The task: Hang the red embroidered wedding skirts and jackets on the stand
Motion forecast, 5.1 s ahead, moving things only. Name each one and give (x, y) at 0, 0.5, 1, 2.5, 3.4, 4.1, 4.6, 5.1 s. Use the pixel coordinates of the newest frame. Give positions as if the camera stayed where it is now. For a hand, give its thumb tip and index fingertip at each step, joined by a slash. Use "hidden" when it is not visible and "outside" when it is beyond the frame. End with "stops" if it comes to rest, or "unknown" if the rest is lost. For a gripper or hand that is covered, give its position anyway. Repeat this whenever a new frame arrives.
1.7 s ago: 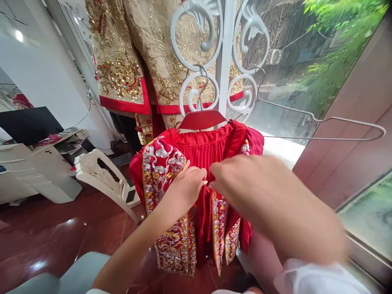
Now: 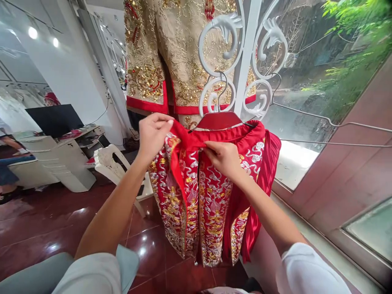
red embroidered skirt: (209, 189) (211, 191) (211, 185) (210, 184) (212, 181) (214, 185) (215, 186) (211, 188)
left hand: (176, 125)/(178, 124) (209, 161)/(210, 162) (216, 176)/(217, 179) (226, 212)/(220, 207) (188, 188)/(186, 184) (189, 169)/(188, 151) (191, 167)/(202, 166) unknown
right hand: (205, 150)/(202, 151) (229, 168)/(228, 168) (227, 181)/(227, 183) (223, 200)/(216, 198) (234, 193)/(227, 195) (253, 183)/(246, 173) (224, 185)/(219, 182) (302, 163)/(308, 162)

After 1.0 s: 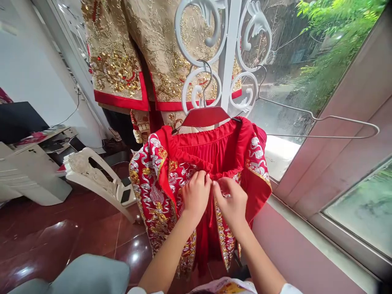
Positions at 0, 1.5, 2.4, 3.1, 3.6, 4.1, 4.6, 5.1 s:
red embroidered skirt: (201, 186) (200, 186) (202, 183) (203, 190) (204, 191) (201, 190) (201, 201) (200, 196)
left hand: (206, 176)/(207, 179) (218, 215)/(211, 209) (176, 193)/(173, 190) (170, 178)/(169, 155) (173, 175)/(187, 172) unknown
right hand: (218, 181)/(217, 183) (215, 204)/(207, 201) (225, 193)/(218, 195) (244, 182)/(236, 172) (214, 187)/(209, 183) (291, 158)/(296, 157) unknown

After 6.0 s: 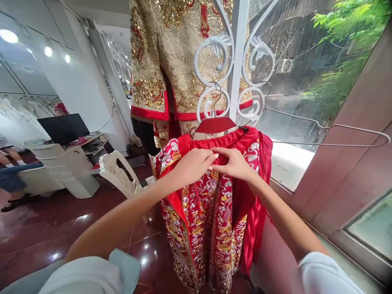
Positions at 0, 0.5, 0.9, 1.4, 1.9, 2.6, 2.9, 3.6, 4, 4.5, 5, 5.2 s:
red embroidered skirt: (212, 206) (212, 189) (211, 185) (207, 192) (213, 191) (215, 188) (213, 189) (214, 189) (212, 194) (215, 186) (216, 187) (216, 190)
left hand: (214, 153)/(210, 164) (189, 142)/(191, 136) unknown
right hand: (211, 165)/(214, 162) (217, 137)/(215, 134) (208, 137)/(201, 121) (208, 137)/(200, 119) (218, 157)/(214, 152) (216, 151)/(215, 152) (222, 160)/(215, 157) (237, 161)/(240, 165) (250, 144)/(259, 150) (245, 154)/(244, 166) (249, 129)/(252, 149) (253, 124)/(257, 144)

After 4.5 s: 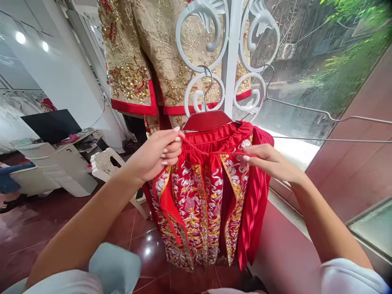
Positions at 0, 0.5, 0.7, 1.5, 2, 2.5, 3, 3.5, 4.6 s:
red embroidered skirt: (206, 194) (206, 199) (207, 201) (204, 194) (204, 200) (201, 205) (201, 201) stops
left hand: (185, 132)/(176, 147) (185, 123)/(171, 148) (182, 128)/(168, 147) (175, 159)/(178, 164) (173, 145)/(172, 154) (196, 133)/(192, 144) (201, 146)/(201, 147) (196, 135)/(204, 145) (202, 143)/(201, 155)
right hand: (242, 155)/(242, 167) (247, 125)/(251, 149) (252, 119)/(257, 142) (224, 153)/(234, 162) (228, 162)/(232, 166) (204, 139)/(201, 142) (212, 134)/(211, 136) (224, 135)/(225, 129) (207, 151)/(211, 161)

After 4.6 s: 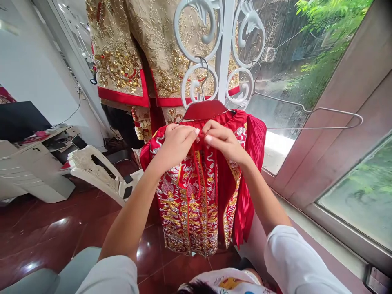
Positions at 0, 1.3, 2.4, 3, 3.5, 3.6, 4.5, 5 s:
left hand: (199, 130)/(198, 142) (196, 133)/(197, 135) (202, 146)/(202, 140) (201, 145)/(200, 145) (199, 144)/(199, 141) (196, 144)/(198, 140) (189, 144)/(178, 157) (192, 143)/(184, 158)
right hand: (205, 135)/(208, 146) (208, 140)/(200, 140) (221, 145)/(217, 152) (216, 148)/(214, 147) (214, 157)/(215, 157) (217, 151)/(218, 153) (221, 133)/(237, 136) (219, 137)/(238, 147)

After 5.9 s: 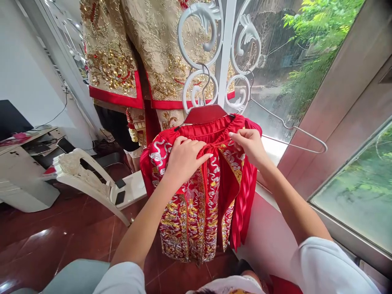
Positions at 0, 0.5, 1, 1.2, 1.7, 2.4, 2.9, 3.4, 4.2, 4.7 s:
red embroidered skirt: (200, 186) (200, 186) (204, 185) (203, 183) (204, 184) (200, 186) (204, 183) (203, 176) (203, 178) (210, 179)
left hand: (212, 154)/(206, 148) (200, 150)/(201, 151) (187, 135)/(176, 149) (187, 139)/(178, 154) (182, 145)/(184, 147) (172, 135)/(175, 133) (171, 134)/(170, 128) (171, 136)/(169, 130) (171, 135)/(169, 130) (166, 141)/(159, 126)
right hand: (229, 135)/(245, 145) (240, 129)/(233, 126) (234, 124)/(236, 129) (232, 126)/(234, 132) (242, 122)/(239, 129) (236, 119)/(234, 120) (249, 111)/(246, 125) (242, 140)/(244, 142) (260, 125)/(266, 140) (257, 127)/(247, 132)

